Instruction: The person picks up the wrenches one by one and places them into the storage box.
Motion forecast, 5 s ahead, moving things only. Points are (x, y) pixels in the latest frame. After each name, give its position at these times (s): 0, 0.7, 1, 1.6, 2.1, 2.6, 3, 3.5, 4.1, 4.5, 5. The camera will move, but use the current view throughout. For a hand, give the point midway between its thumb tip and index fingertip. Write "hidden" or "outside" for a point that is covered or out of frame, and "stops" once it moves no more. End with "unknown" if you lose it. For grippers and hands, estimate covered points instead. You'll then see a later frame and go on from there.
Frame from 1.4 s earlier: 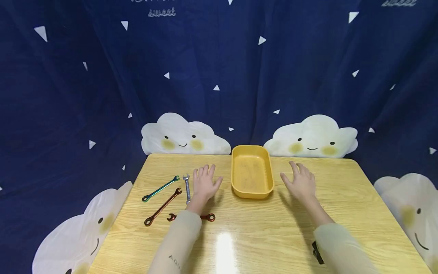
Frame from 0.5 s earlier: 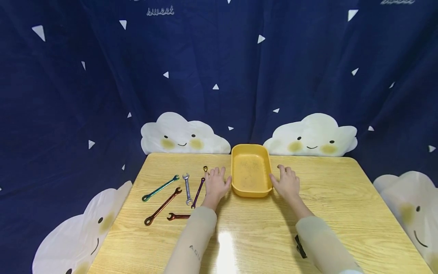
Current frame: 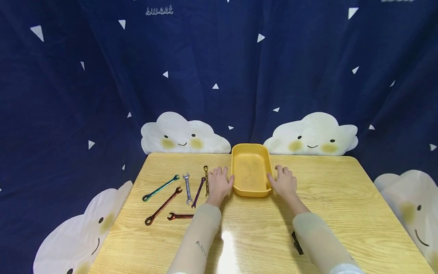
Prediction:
yellow plastic storage box: (252, 170) (251, 170) (251, 170) (252, 170) (252, 172) (252, 173) (252, 176) (252, 179) (254, 183) (254, 187) (254, 190)
left hand: (232, 171) (234, 172) (235, 172) (234, 173) (235, 174) (235, 176) (235, 178) (235, 182) (235, 187) (235, 190) (234, 193)
right hand: (274, 171) (272, 172) (273, 172) (273, 172) (274, 173) (274, 176) (275, 178) (275, 181) (276, 185) (277, 188) (277, 192)

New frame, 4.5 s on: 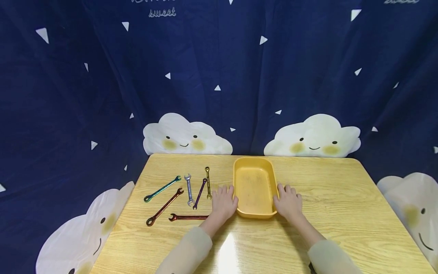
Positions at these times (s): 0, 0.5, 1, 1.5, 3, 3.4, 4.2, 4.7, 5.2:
yellow plastic storage box: (255, 188) (255, 191) (255, 195) (255, 197) (255, 203) stops
left hand: (236, 191) (236, 195) (235, 199) (235, 202) (234, 209) (235, 209) (225, 210) (215, 212) (208, 215)
right hand: (278, 190) (279, 194) (279, 197) (279, 200) (280, 208) stops

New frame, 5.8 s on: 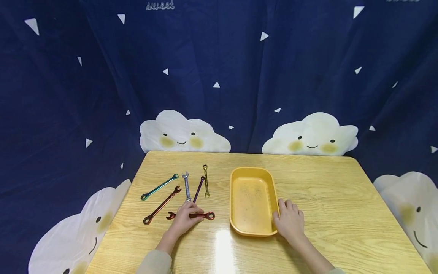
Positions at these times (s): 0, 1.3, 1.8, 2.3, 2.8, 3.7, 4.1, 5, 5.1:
red combination wrench: (190, 216) (190, 216) (190, 215) (190, 215) (190, 214) (193, 207) (196, 200) (211, 192) (213, 191)
left hand: (206, 216) (206, 217) (206, 216) (206, 214) (206, 213) (208, 203) (211, 195) (226, 185) (228, 184)

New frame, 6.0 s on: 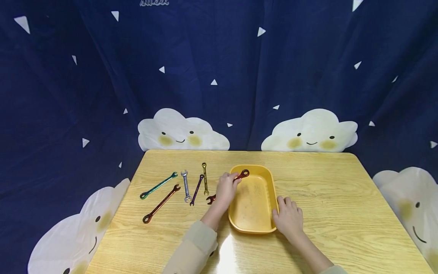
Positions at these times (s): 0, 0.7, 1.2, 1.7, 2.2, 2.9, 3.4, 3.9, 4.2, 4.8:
red combination wrench: (229, 186) (241, 185) (245, 186) (246, 190) (248, 194) (252, 199) (254, 201) (259, 204) (260, 204) (263, 204)
left hand: (242, 176) (253, 174) (257, 174) (257, 178) (258, 181) (259, 185) (260, 188) (262, 190) stops

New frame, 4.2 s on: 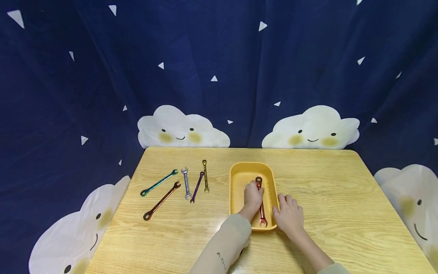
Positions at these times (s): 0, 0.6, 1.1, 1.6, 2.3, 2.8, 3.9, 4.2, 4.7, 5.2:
left hand: (263, 189) (264, 189) (265, 188) (265, 188) (261, 180) (255, 173) (229, 176) (223, 177) (209, 181) (196, 185)

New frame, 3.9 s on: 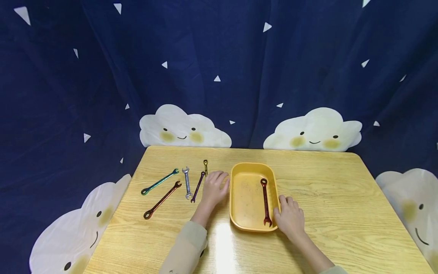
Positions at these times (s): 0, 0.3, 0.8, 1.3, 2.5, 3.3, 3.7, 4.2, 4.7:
left hand: (231, 176) (224, 177) (210, 181) (197, 185) (176, 188) stops

